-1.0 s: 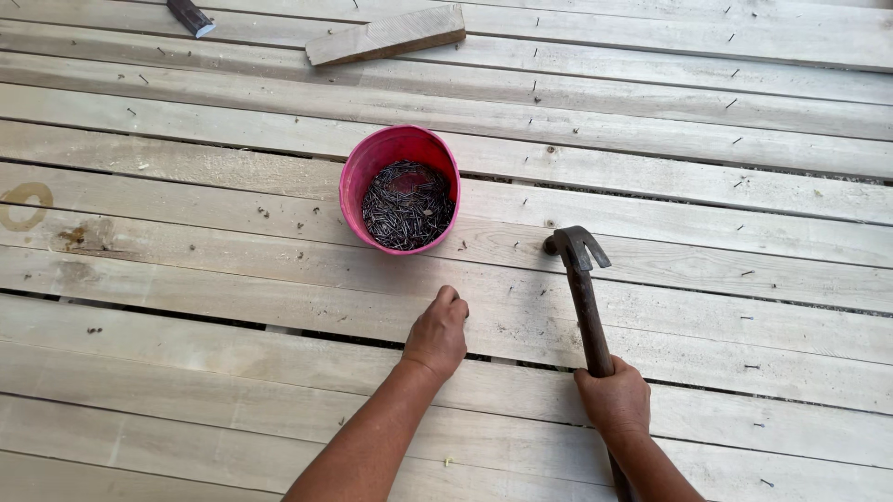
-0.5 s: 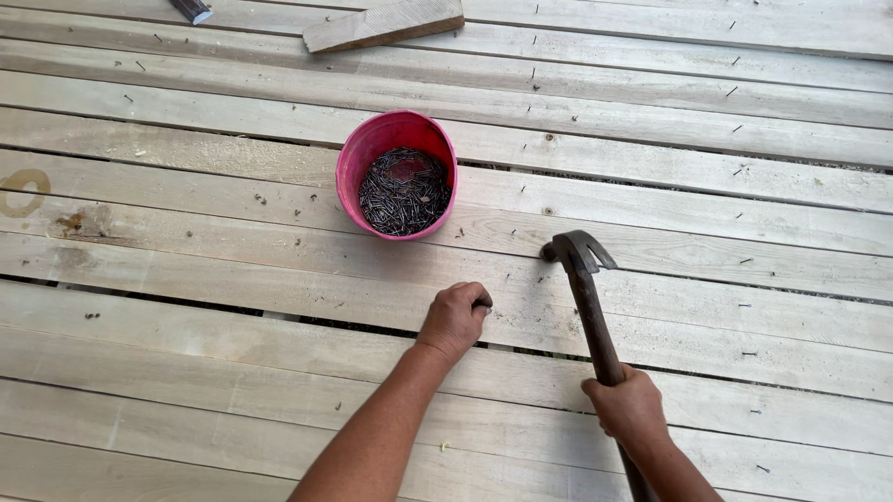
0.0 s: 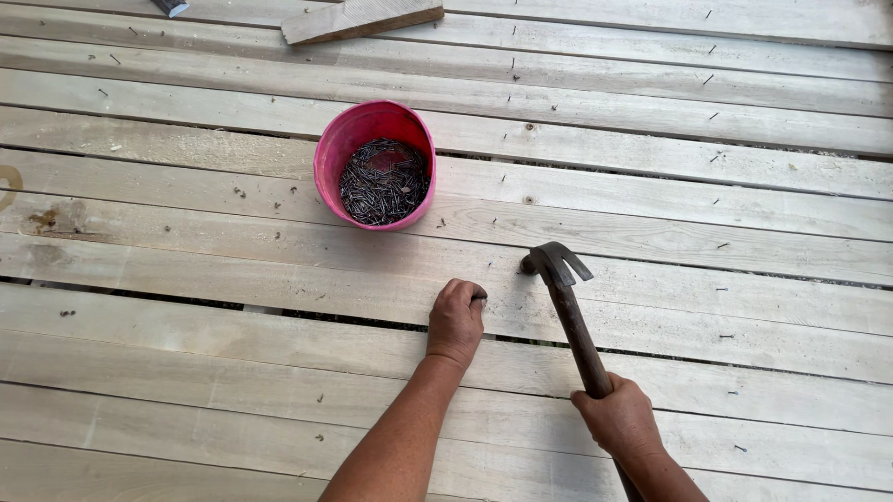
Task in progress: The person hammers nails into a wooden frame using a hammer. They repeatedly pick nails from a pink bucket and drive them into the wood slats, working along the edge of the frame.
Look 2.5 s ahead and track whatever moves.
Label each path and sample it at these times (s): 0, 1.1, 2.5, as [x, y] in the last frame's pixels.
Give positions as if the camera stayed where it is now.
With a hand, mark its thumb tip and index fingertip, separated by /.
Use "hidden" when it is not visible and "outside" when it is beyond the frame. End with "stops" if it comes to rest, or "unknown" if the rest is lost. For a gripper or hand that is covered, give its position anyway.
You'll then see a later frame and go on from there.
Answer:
claw hammer with dark handle: [582, 346] [555, 376] [573, 361]
left hand: [483, 299]/[482, 298] [482, 306]/[483, 305] [444, 265]/[445, 250]
right hand: [575, 400]/[585, 403] [564, 442]/[577, 444] [569, 420]/[580, 411]

